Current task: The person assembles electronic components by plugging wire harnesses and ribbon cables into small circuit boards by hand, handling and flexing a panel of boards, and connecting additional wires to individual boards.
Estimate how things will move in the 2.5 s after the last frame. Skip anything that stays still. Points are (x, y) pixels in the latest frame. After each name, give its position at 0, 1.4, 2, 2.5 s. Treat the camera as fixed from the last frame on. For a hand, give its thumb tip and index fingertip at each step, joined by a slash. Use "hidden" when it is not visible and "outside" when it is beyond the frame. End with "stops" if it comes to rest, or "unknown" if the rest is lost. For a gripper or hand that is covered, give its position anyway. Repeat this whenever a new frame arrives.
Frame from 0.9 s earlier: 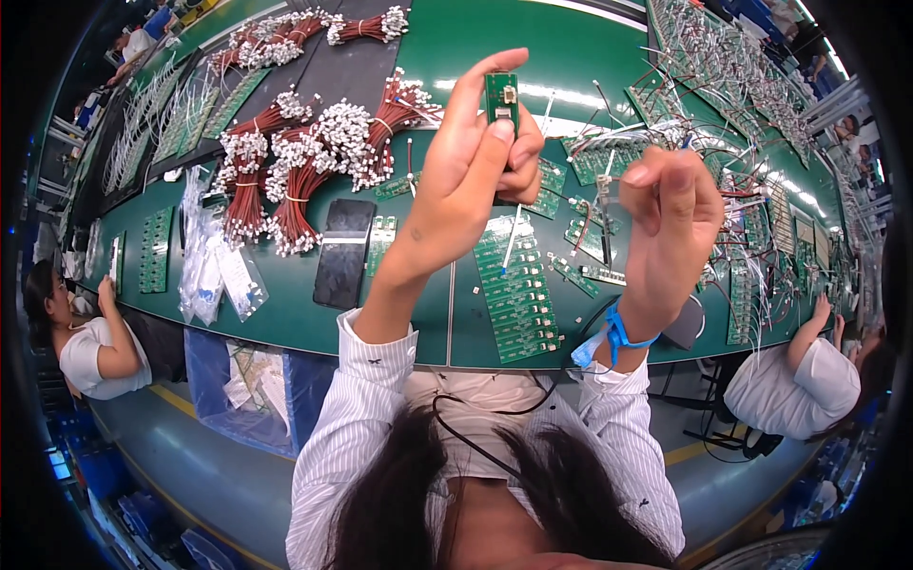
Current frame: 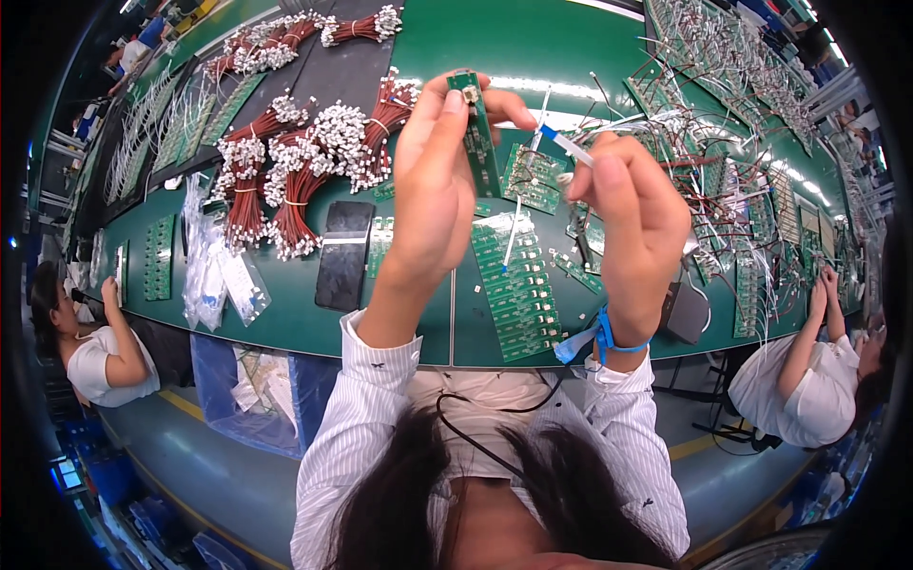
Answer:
small green circuit board: (475, 133) (585, 135) stops
red wire harness with white connector: hidden (734, 244) (733, 232) (733, 218)
left hand: (454, 92)/(487, 69) (534, 142)/(523, 106) stops
right hand: (608, 161)/(583, 188) (599, 183)/(618, 168) (590, 192)/(614, 161) (585, 179)/(610, 158)

